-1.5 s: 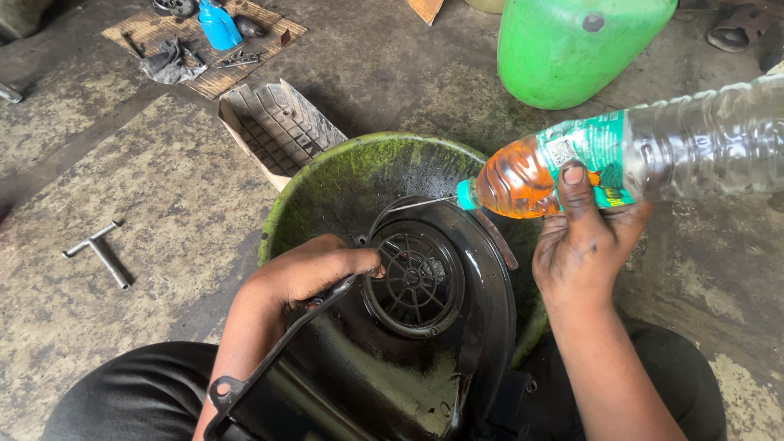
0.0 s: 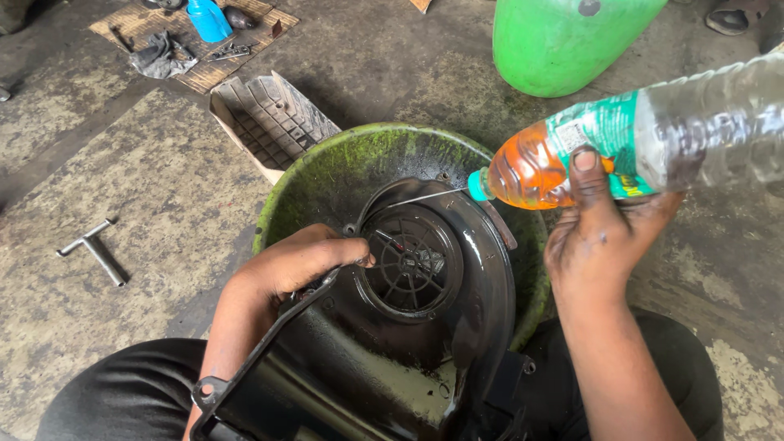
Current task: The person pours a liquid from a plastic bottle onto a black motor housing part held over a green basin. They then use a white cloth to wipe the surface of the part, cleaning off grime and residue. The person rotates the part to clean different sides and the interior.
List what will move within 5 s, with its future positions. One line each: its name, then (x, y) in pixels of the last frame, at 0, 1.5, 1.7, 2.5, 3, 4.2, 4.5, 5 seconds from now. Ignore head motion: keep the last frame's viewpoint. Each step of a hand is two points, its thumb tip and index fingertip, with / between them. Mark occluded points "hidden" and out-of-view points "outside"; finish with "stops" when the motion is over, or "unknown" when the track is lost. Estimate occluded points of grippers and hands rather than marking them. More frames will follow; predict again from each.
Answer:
black motor housing cover: (380, 328) (384, 313) (386, 312) (394, 317) (421, 314) (418, 285) (421, 288) (419, 273)
plastic bottle with teal cap: (643, 143) (631, 137) (657, 131) (632, 137) (659, 149) (678, 138) (701, 133) (671, 126)
left hand: (368, 253)/(365, 280) (361, 242)/(364, 254) (363, 242)/(365, 254) (377, 247)/(368, 253) (414, 245)/(383, 278) (395, 216)/(369, 231) (398, 216)/(370, 232) (382, 201)/(357, 217)
right hand: (586, 156)/(646, 132) (584, 158)/(636, 119) (610, 153)/(694, 115) (573, 168)/(627, 129) (592, 167)/(642, 148) (622, 150)/(671, 131) (638, 145)/(710, 121) (601, 158)/(659, 116)

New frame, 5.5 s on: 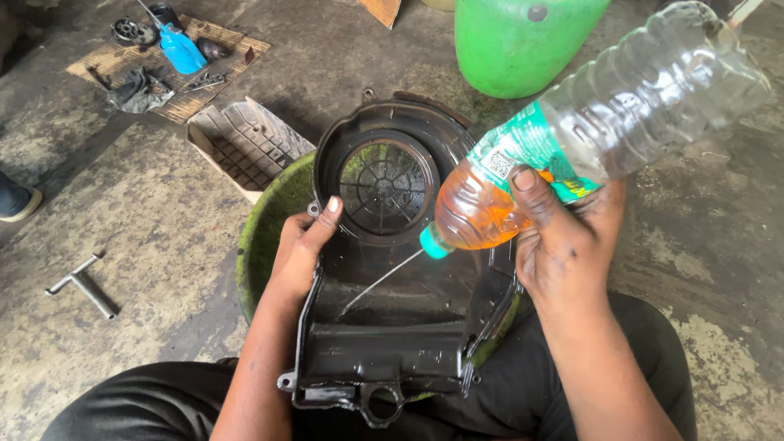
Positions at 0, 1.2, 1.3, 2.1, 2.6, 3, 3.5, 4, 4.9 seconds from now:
black motor housing cover: (394, 255) (378, 221) (379, 224) (378, 243) (355, 180) (376, 166) (302, 156) (300, 170) (335, 187)
plastic bottle with teal cap: (588, 132) (609, 165) (613, 161) (577, 172) (590, 194) (589, 205) (593, 189) (565, 208) (560, 228)
left hand: (333, 205)/(321, 221) (302, 191)/(312, 213) (304, 191)/(312, 216) (321, 200)/(316, 214) (330, 224)/(285, 194) (327, 211)/(269, 186) (263, 206)/(242, 200) (255, 205)/(258, 209) (269, 204)/(268, 206)
right hand: (524, 173)/(564, 135) (573, 185)/(670, 140) (577, 189)/(678, 143) (588, 160)/(569, 154) (602, 183)/(588, 177) (608, 195)/(582, 190) (587, 197)/(588, 189) (568, 212)/(565, 213) (541, 245)/(534, 215)

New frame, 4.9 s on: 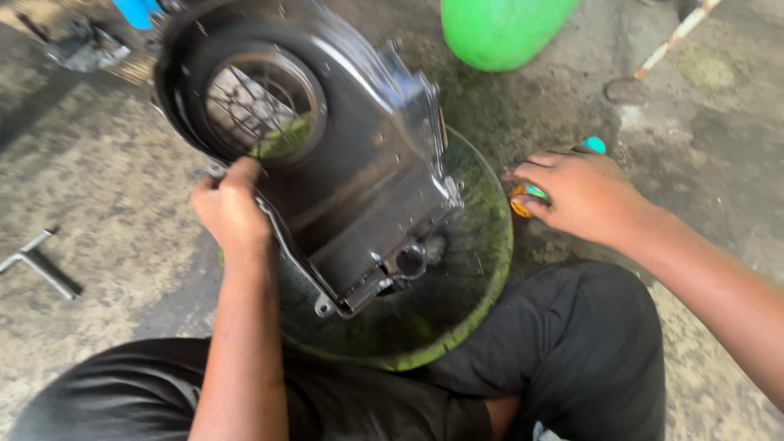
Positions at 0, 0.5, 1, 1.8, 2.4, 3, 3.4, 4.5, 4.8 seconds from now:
black motor housing cover: (321, 147) (436, 190) (405, 174) (317, 134) (324, 125) (271, 102) (258, 103) (309, 107) (275, 104)
stained white cloth: hidden hidden hidden (345, 179) (364, 182) (366, 235) (375, 205) (481, 199) (487, 193)
left hand: (252, 164)/(250, 167) (329, 189)/(334, 194) (302, 169)/(322, 155) (269, 177)/(260, 149) (279, 172)/(264, 146) (231, 171)/(209, 148) (231, 169)/(206, 140) (311, 161)/(254, 117) (273, 161)/(236, 132)
right hand: (525, 206)/(518, 176) (499, 167)/(491, 160) (488, 163)/(480, 158) (369, 204)/(362, 193) (400, 200)/(374, 180) (402, 253)/(379, 239) (431, 214)/(405, 199) (484, 201)/(491, 191) (489, 199)/(489, 189)

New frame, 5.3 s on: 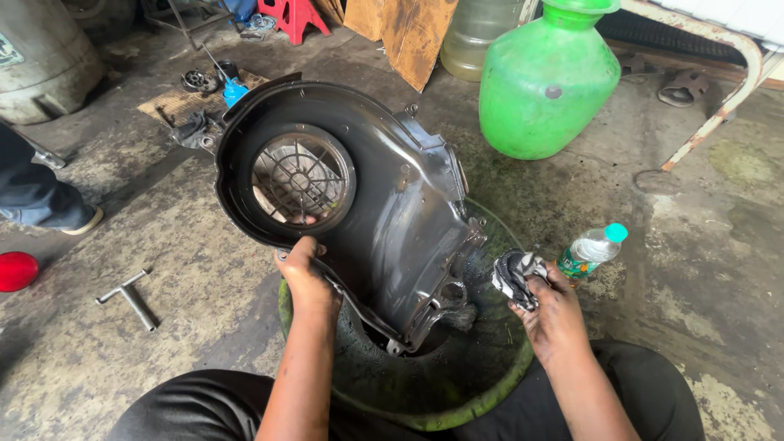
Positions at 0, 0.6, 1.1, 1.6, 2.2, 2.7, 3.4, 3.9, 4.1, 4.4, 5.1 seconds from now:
black motor housing cover: (355, 208) (365, 213) (392, 218) (390, 217) (391, 221) (395, 214) (419, 241) (428, 268) (429, 246) (433, 254) (432, 257)
stained white cloth: (518, 277) (414, 261) (404, 338) (448, 256) (429, 284) (448, 259) (450, 249) (451, 241) (405, 298) (412, 288) (427, 268)
left hand: (316, 241)/(304, 220) (336, 249)/(325, 226) (353, 258)/(346, 227) (349, 261)/(340, 235) (356, 257)/(350, 232) (351, 260)/(344, 230) (369, 268)/(368, 241) (379, 269)/(377, 253) (383, 261)/(382, 242) (384, 265)/(382, 240) (381, 275)/(381, 252)
right hand: (530, 280)/(529, 264) (423, 278)/(419, 260) (449, 287)/(437, 267) (450, 293)/(443, 273) (446, 297)/(438, 275) (449, 308)/(433, 289) (428, 336)/(415, 311) (452, 281)/(445, 273) (410, 343)/(396, 322) (438, 310)/(429, 286) (438, 292)/(432, 280)

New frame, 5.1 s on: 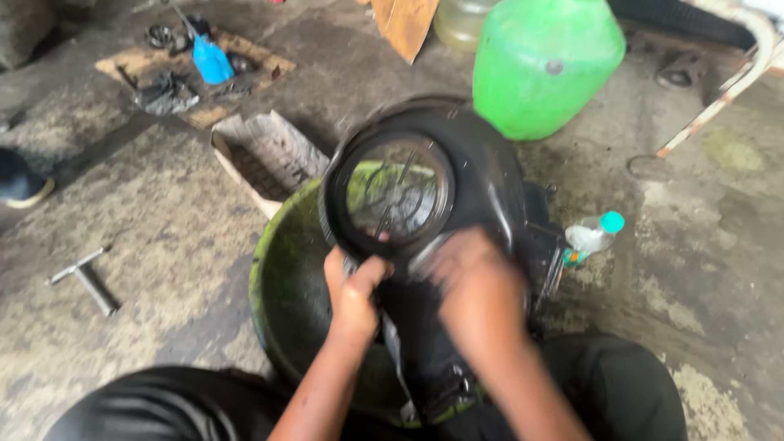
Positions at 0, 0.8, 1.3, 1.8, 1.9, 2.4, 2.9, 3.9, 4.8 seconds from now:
black motor housing cover: (435, 245) (430, 217) (430, 234) (426, 241) (426, 244) (412, 234) (387, 204) (416, 243) (425, 239)
stained white cloth: (429, 257) hidden hidden (493, 277) (520, 284) (523, 276) (429, 290) (445, 165) (447, 133)
left hand: (378, 263)/(379, 237) (379, 242)/(379, 219) (379, 257)/(380, 228) (364, 244)/(364, 228) (362, 238)/(367, 224) (338, 225)/(352, 217) (319, 235)/(325, 206) (354, 247)/(358, 228) (370, 252)/(371, 228)
right hand: (440, 283)/(434, 270) (438, 279)/(431, 269) (431, 302)/(421, 296) (498, 290)/(492, 265) (534, 285)/(536, 252) (560, 298)/(555, 281) (448, 313)/(444, 284) (447, 190)/(448, 168) (448, 170)/(437, 143)

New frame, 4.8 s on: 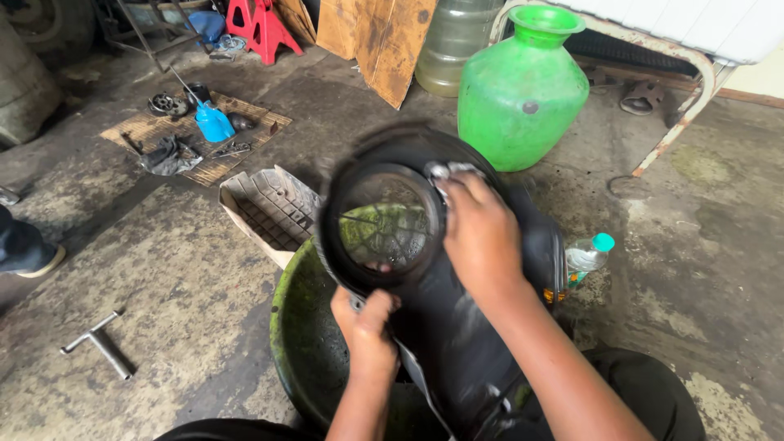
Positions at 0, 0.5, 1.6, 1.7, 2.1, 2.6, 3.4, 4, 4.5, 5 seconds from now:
black motor housing cover: (435, 276) (430, 276) (434, 287) (433, 284) (425, 286) (447, 298) (431, 297) (424, 294) (414, 294) (425, 302)
stained white cloth: (447, 178) (453, 164) (462, 206) (461, 205) (449, 218) (440, 177) (449, 209) (453, 256) (424, 296) (445, 274)
left hand: (384, 293)/(382, 270) (387, 300)/(386, 272) (382, 297)/(382, 272) (383, 297)/(383, 272) (380, 294)/(378, 271) (394, 303)/(396, 282) (385, 305)/(383, 280) (375, 306)/(375, 278) (354, 304)/(363, 278) (375, 312)/(376, 282)
right hand: (451, 211)/(439, 188) (449, 195)/(441, 186) (468, 215)/(487, 198) (471, 215)/(480, 191) (457, 237)/(465, 224) (449, 201)/(444, 175) (458, 227)/(450, 211) (461, 268)/(451, 247) (447, 311)/(431, 280) (448, 270)/(457, 251)

